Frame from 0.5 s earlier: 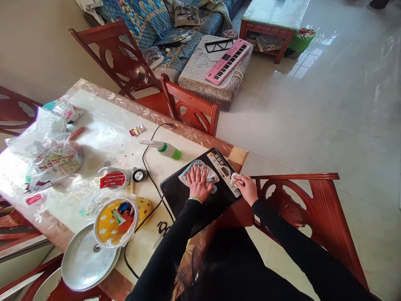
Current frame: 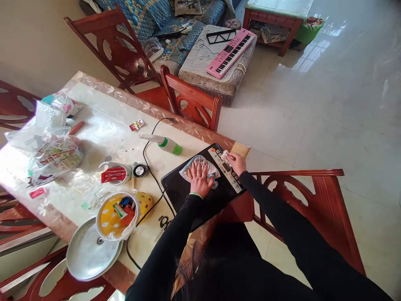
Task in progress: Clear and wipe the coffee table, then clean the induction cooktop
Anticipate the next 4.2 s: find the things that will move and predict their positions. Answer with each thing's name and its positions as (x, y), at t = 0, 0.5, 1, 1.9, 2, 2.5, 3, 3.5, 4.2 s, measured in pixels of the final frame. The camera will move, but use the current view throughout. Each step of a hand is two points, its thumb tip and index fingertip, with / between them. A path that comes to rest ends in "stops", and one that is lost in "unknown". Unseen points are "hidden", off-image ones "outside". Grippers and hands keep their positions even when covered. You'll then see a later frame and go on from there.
crumpled white tissue: (226, 156) (245, 186) (237, 178) (233, 168) (238, 172) (238, 174) (239, 181) (206, 152) (214, 164)
pale blue and white cloth: (200, 170) (199, 170) (195, 172) (195, 173) (196, 172) (194, 173) (194, 176) stops
left hand: (212, 177)/(206, 164) (211, 176)/(205, 164) (207, 181)/(201, 168) (207, 180)/(202, 168) (207, 180)/(201, 168) (207, 180)/(201, 168) (201, 185)/(203, 175) (204, 173)/(198, 163) (204, 174)/(199, 163)
right hand: (227, 156)/(226, 156) (247, 184)/(246, 185) (239, 176)/(235, 175) (239, 172)/(235, 171) (240, 173)/(236, 172) (240, 172)/(237, 172) (243, 185)/(238, 183) (208, 153)/(205, 155) (214, 163)/(211, 165)

